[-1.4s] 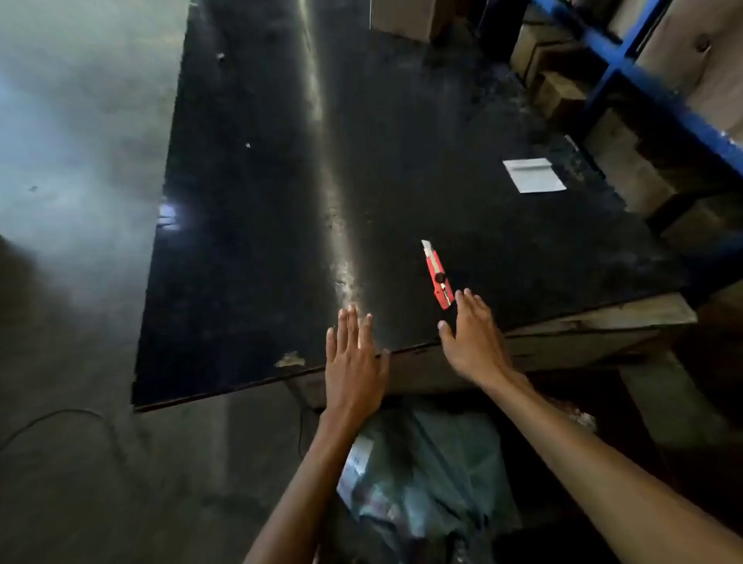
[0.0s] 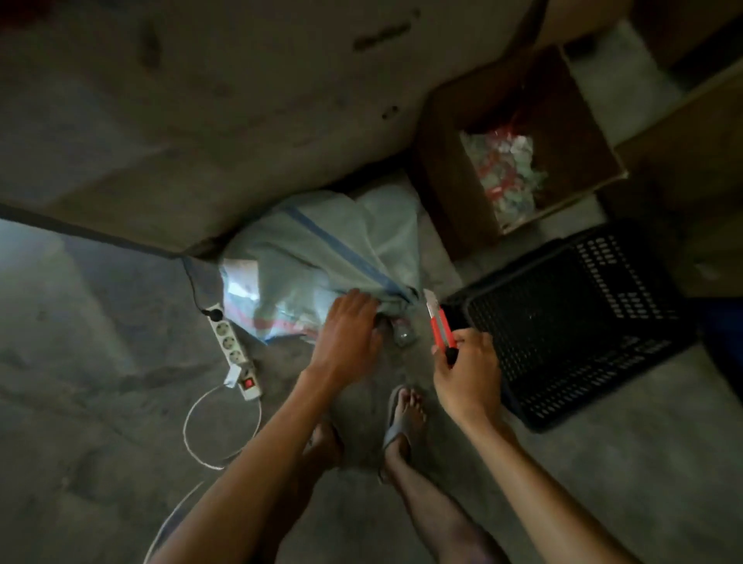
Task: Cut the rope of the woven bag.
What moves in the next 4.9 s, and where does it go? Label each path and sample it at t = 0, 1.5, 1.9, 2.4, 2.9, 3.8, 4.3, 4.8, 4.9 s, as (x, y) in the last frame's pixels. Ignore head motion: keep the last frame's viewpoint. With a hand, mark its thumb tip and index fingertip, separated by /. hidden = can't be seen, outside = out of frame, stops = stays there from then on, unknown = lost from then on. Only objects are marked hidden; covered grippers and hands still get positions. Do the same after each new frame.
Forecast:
red utility knife: (440, 328) (395, 252) (365, 294) (355, 287) (356, 283) (355, 297) (358, 297) (364, 294) (378, 295)
green striped woven bag: (319, 265) (323, 280) (325, 298) (322, 307) (324, 308) (327, 312) (329, 314) (341, 315) (339, 301)
red plastic tie: hidden hidden (304, 245) (307, 247) (314, 251) (319, 258) (324, 260) (324, 259) (325, 265)
left hand: (376, 334)/(375, 309) (322, 214)/(327, 204) (305, 227)/(330, 241) (314, 237)/(325, 227) (316, 240)/(328, 235) (323, 255)/(324, 246) (324, 257)/(333, 250) (324, 247)/(343, 257) (309, 239)/(325, 235)
right hand: (437, 346)/(449, 342) (377, 262)/(397, 260) (362, 307)/(369, 294) (349, 303)/(356, 286) (349, 299)/(358, 283) (343, 309)/(355, 294) (346, 307)/(358, 296) (351, 303)/(367, 296) (361, 304)/(380, 295)

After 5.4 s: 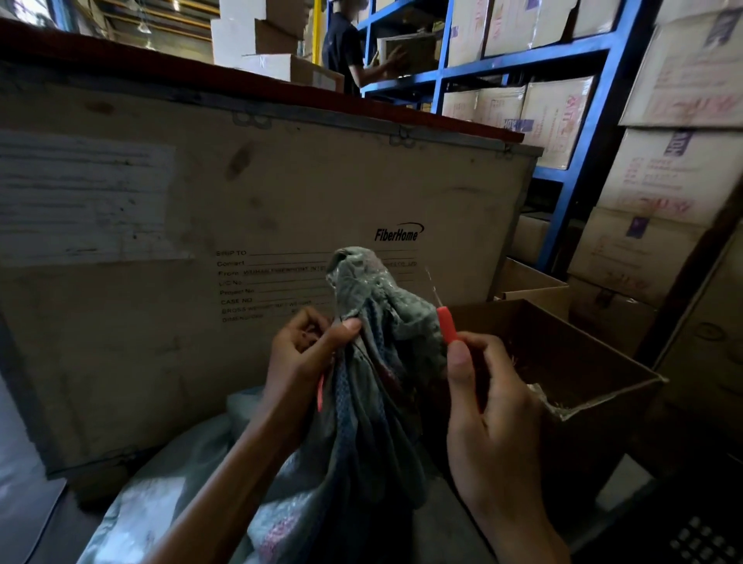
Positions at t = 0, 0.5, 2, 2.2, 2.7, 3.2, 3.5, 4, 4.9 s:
red utility knife: (447, 324) (507, 345) (412, 358) (412, 358) (388, 362) (425, 351) (465, 347) (475, 345) (505, 361)
green striped woven bag: (331, 465) (348, 478) (321, 471) (320, 469) (315, 463) (312, 457) (347, 470) (345, 472) (340, 475)
red plastic tie: (320, 393) (345, 421) (360, 419) (363, 418) (341, 410) (296, 403) (342, 442) (308, 440) hidden
left hand: (361, 328)/(345, 335) (386, 359)/(396, 340) (364, 326)/(352, 313) (372, 335)/(347, 309) (347, 317)/(332, 304) (327, 291)/(346, 311) (386, 322)/(404, 325) (379, 329)/(403, 370) (390, 387)/(395, 367)
right hand: (458, 344)/(438, 346) (445, 364)/(481, 333) (403, 371)/(403, 323) (404, 373)/(401, 327) (384, 380)/(386, 324) (403, 358)/(401, 362) (422, 356)/(443, 329) (453, 361)/(442, 345) (456, 405)/(472, 373)

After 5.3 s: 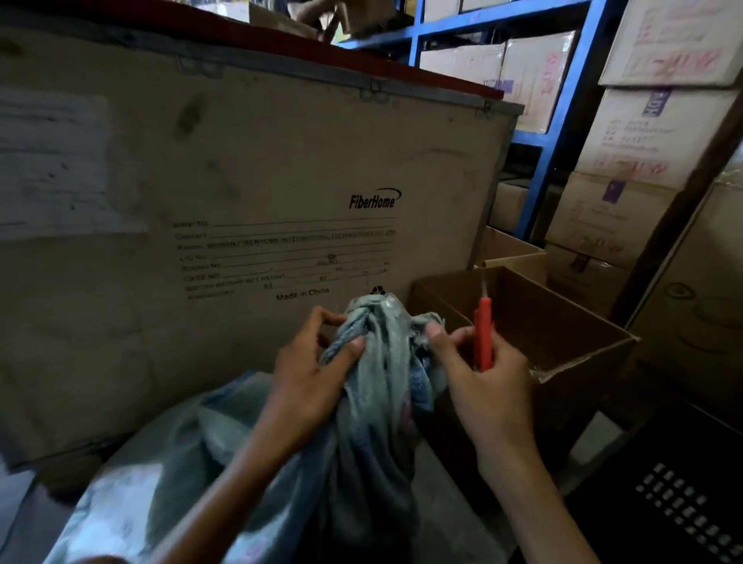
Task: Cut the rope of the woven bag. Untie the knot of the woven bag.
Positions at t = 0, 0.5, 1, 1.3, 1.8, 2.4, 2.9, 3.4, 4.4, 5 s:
red utility knife: (483, 326) (479, 329) (455, 339) (403, 356) (367, 370) (434, 490) outside outside hidden hidden
green striped woven bag: (319, 459) (312, 452) (318, 482) (289, 481) (279, 484) (285, 510) (284, 524) (290, 517) (295, 481) (328, 477)
left hand: (364, 333)/(355, 328) (323, 318)/(338, 329) (374, 360)/(351, 377) (309, 333)/(313, 332) (298, 334)/(306, 331) (277, 344)/(273, 357) (325, 352)/(314, 371) (339, 342)/(341, 356) (379, 327)/(365, 343) (374, 315)/(395, 332)
right hand: (428, 325)/(441, 344) (451, 333)/(453, 334) (444, 339)/(442, 336) (415, 367)/(407, 347) (361, 382)/(376, 386) (430, 502)/(442, 484) outside (362, 359)/(385, 343) (366, 391)/(386, 355) (393, 388)/(422, 306)

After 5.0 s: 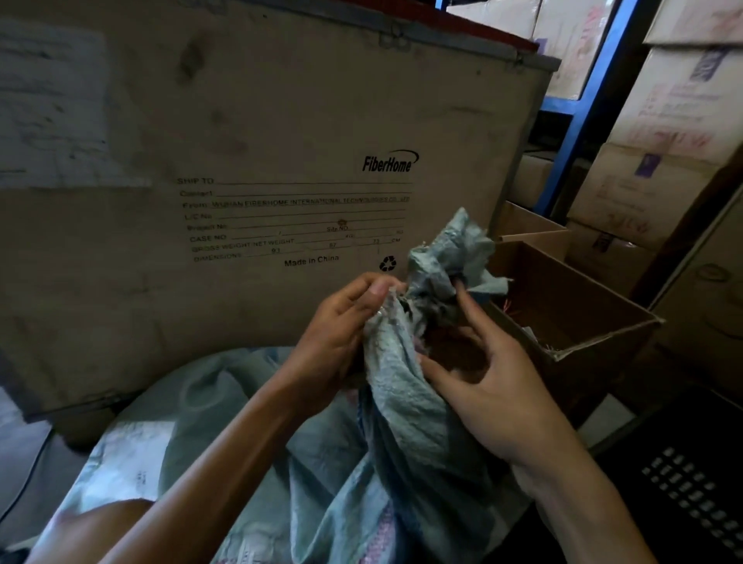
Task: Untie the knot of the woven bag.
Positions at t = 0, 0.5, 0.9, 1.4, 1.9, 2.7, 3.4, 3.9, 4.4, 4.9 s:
green striped woven bag: (331, 442) (313, 445) (313, 449) (321, 450) (335, 452) (338, 439) (319, 459) (321, 466) (330, 467) (318, 461)
red plastic tie: hidden hidden (362, 409) (361, 412) (396, 409) hidden hidden hidden hidden hidden
left hand: (384, 278)/(407, 298) (343, 280)/(351, 282) (337, 271)/(347, 283) (398, 336)/(389, 294) (407, 337)/(393, 298) (323, 267)/(337, 307) (415, 328)/(409, 291) (439, 355)/(430, 327) (409, 317)/(408, 323) (298, 283)/(325, 308)
right hand: (402, 355)/(438, 271) (387, 395)/(450, 283) (450, 332)/(443, 312) (442, 325)/(436, 346) (507, 311)/(477, 328) (538, 312)/(532, 317) (440, 346)/(442, 331) (454, 360)/(440, 357) (437, 369)/(425, 359) (461, 377)/(455, 357)

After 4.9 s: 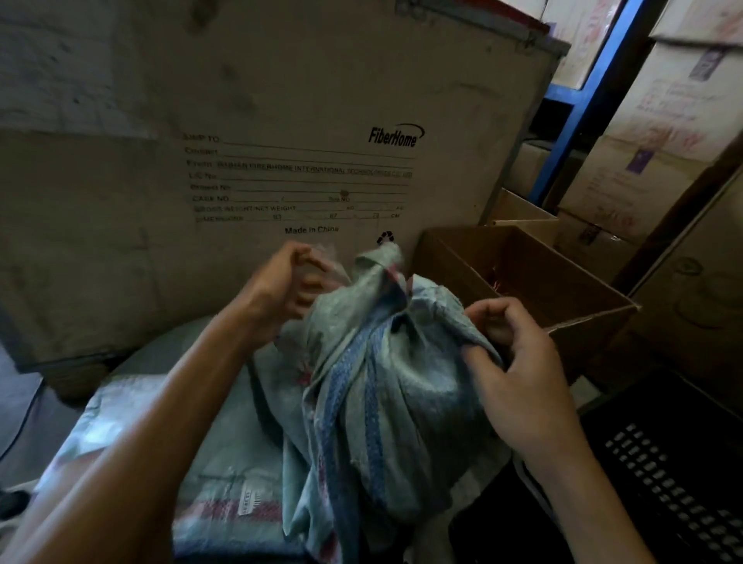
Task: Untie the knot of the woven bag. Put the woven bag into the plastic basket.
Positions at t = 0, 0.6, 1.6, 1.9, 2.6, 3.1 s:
green striped woven bag: (325, 407) (317, 379) (320, 392) (329, 366) hidden hidden
left hand: (306, 246)/(331, 272) (292, 271)/(310, 259) (371, 317)/(365, 317) (336, 328)/(351, 314) unknown
right hand: (460, 338)/(458, 318) (472, 316)/(484, 312) (397, 356)/(444, 306) (435, 306)/(462, 281) unknown

